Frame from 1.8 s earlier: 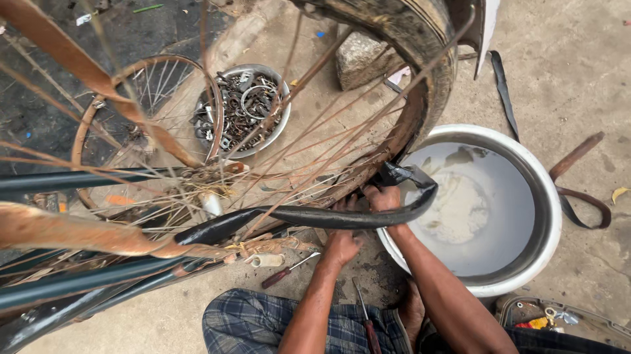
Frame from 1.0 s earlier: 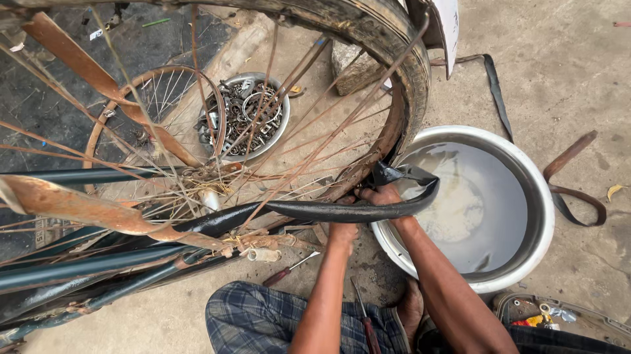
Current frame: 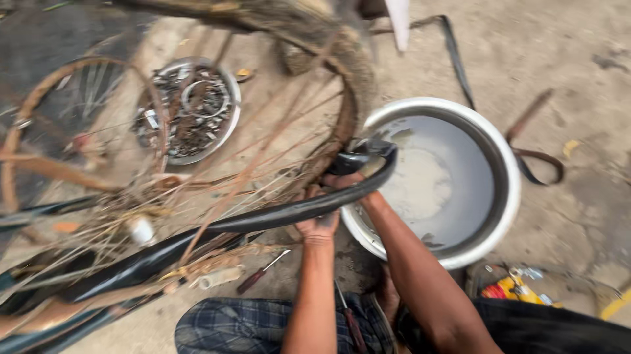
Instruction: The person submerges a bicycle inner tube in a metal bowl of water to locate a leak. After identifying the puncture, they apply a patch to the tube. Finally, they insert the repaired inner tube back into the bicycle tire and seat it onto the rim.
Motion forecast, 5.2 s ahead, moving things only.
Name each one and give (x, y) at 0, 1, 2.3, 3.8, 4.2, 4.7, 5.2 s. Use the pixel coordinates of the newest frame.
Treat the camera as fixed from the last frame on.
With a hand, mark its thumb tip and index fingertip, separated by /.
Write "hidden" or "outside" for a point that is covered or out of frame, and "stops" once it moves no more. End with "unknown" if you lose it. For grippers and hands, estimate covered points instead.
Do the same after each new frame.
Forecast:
black rubber inner tube: (291, 211) (288, 225) (288, 225) (295, 218) stops
spoked bicycle wheel with muddy tire: (143, 214) (125, 207) stops
left hand: (297, 190)/(304, 200) (337, 220)/(353, 193) (360, 253)/(355, 225) (338, 84)/(338, 80) (336, 84)/(337, 90) (334, 81)/(340, 93) (339, 91)/(339, 82)
right hand: (317, 170)/(320, 161) (428, 175)/(421, 154) (418, 184)/(416, 179) (426, 179)/(428, 157) (422, 174)/(425, 153) (424, 174)/(427, 152) (428, 173)/(431, 152)

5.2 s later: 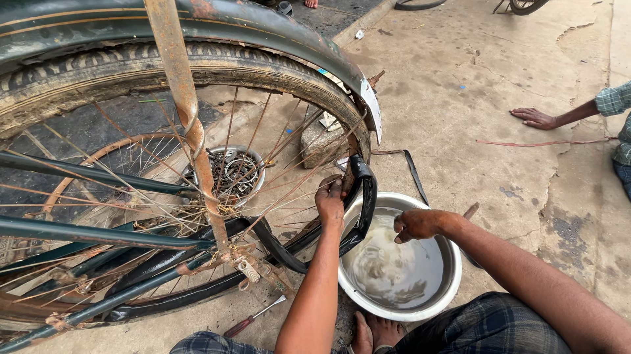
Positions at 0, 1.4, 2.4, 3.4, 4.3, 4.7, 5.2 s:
black rubber inner tube: (294, 265) (291, 265) (289, 264) (290, 263) (287, 262) (283, 261) (281, 261)
left hand: (340, 181)/(340, 175) (338, 185)/(338, 178) (335, 177)/(339, 181) (336, 181)/(336, 175) (334, 190)/(335, 179) (337, 192)/(334, 178) (337, 193)/(335, 177)

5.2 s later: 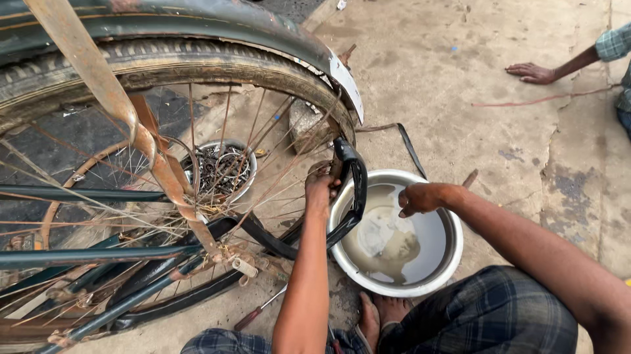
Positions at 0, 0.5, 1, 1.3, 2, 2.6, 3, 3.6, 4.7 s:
black rubber inner tube: (281, 250) (281, 250) (280, 250) (287, 251) (318, 272) (280, 237) (278, 232) (272, 239) (279, 220)
spoked bicycle wheel with muddy tire: (194, 211) (194, 211) (194, 211) (194, 211) (194, 211) (194, 211) (194, 211) (196, 220) (218, 211)
left hand: (330, 176)/(326, 160) (329, 174)/(326, 161) (331, 184)/(328, 171) (268, 273)/(270, 256) (128, 265)/(116, 261) (265, 320)/(261, 287) (328, 234)/(305, 217) (322, 252)/(293, 228) (329, 209)/(313, 191)
right hand: (398, 218)/(402, 208) (398, 216)/(400, 207) (400, 216)/(401, 206) (381, 207)/(385, 182) (369, 200)/(363, 205) (373, 209)/(378, 207) (359, 211)/(362, 205) (328, 206)/(321, 182) (345, 177)/(318, 183)

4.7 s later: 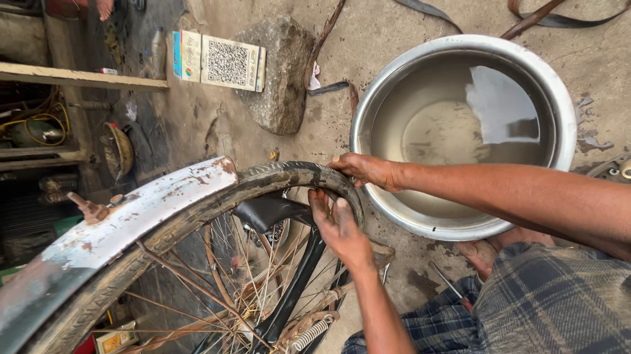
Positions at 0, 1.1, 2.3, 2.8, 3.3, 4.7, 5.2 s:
black rubber inner tube: (311, 251) (307, 262) (332, 253) (347, 219) (334, 229) (301, 234) (324, 218)
spoked bicycle wheel with muddy tire: (242, 325) (240, 326) (250, 326) (255, 314) (252, 306) (223, 351) (242, 322)
left hand: (342, 203)/(316, 193) (333, 194)/(330, 187) (393, 225)/(358, 223) (395, 213)/(363, 207) (390, 214)/(367, 194) (384, 168)/(360, 150) (389, 181)/(369, 176)
right hand: (325, 159)/(319, 167) (334, 147)/(325, 168) (338, 147)/(336, 157) (384, 202)/(367, 195) (381, 189)/(361, 177) (320, 149)/(311, 143) (356, 178)/(326, 177)

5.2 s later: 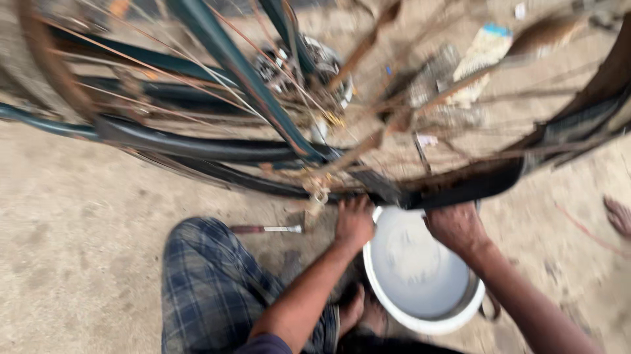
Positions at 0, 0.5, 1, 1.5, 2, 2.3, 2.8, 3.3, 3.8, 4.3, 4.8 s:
black rubber inner tube: (360, 177) (353, 171) (350, 176) (342, 166) (290, 132) (304, 144) (293, 143) (334, 151) (332, 138) (255, 37) (260, 72)
spoked bicycle wheel with muddy tire: (318, 123) (316, 119) (316, 120) (306, 115) (324, 112) (315, 112) (318, 110) (326, 100) (326, 98) (319, 108) (305, 119)
left hand: (372, 221)/(371, 202) (365, 218)/(367, 197) (375, 225)/(379, 201) (256, 179)/(248, 140) (35, 57)/(25, 33) (221, 146)/(227, 135) (139, 123)/(119, 90) (250, 126)/(272, 110) (188, 134)/(151, 80) outside (378, 228)/(370, 192)
right hand: (427, 215)/(425, 190) (411, 232)/(415, 197) (413, 219)/(410, 209) (414, 224)/(412, 208) (452, 179)/(457, 173) (397, 205)/(392, 191) (451, 183)/(448, 167) (401, 192)/(393, 179) (423, 171)/(419, 164) (435, 182)/(436, 184) (439, 195)/(439, 192)

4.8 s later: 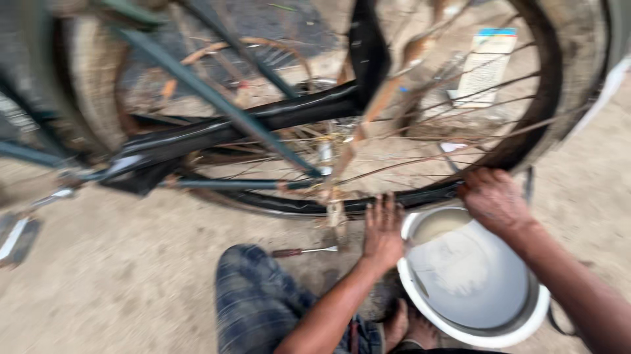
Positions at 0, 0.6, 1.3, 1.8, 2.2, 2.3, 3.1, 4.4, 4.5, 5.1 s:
black rubber inner tube: (281, 114) (263, 129) (267, 130) (262, 120) (259, 119) (258, 116) (295, 96) (279, 103) stops
spoked bicycle wheel with muddy tire: (325, 146) (312, 161) (312, 155) (308, 143) (306, 143) (306, 143) (324, 140) (321, 141) stops
left hand: (414, 239)/(400, 204) (412, 237)/(407, 215) (405, 241)/(399, 209) (459, 189)/(461, 175) (482, 180)/(483, 160) (482, 178)/(484, 162) (493, 153)/(486, 117) (475, 140)/(478, 124) (480, 142)/(480, 126) (487, 167)/(485, 115)
right hand: (469, 196)/(469, 193) (466, 203)/(469, 198) (451, 226)/(444, 202) (471, 224)/(474, 220) (491, 199)/(496, 187) (494, 187)/(498, 170) (465, 163)/(492, 148) (454, 163)/(482, 153) (457, 163)/(484, 152) (460, 157)/(485, 139)

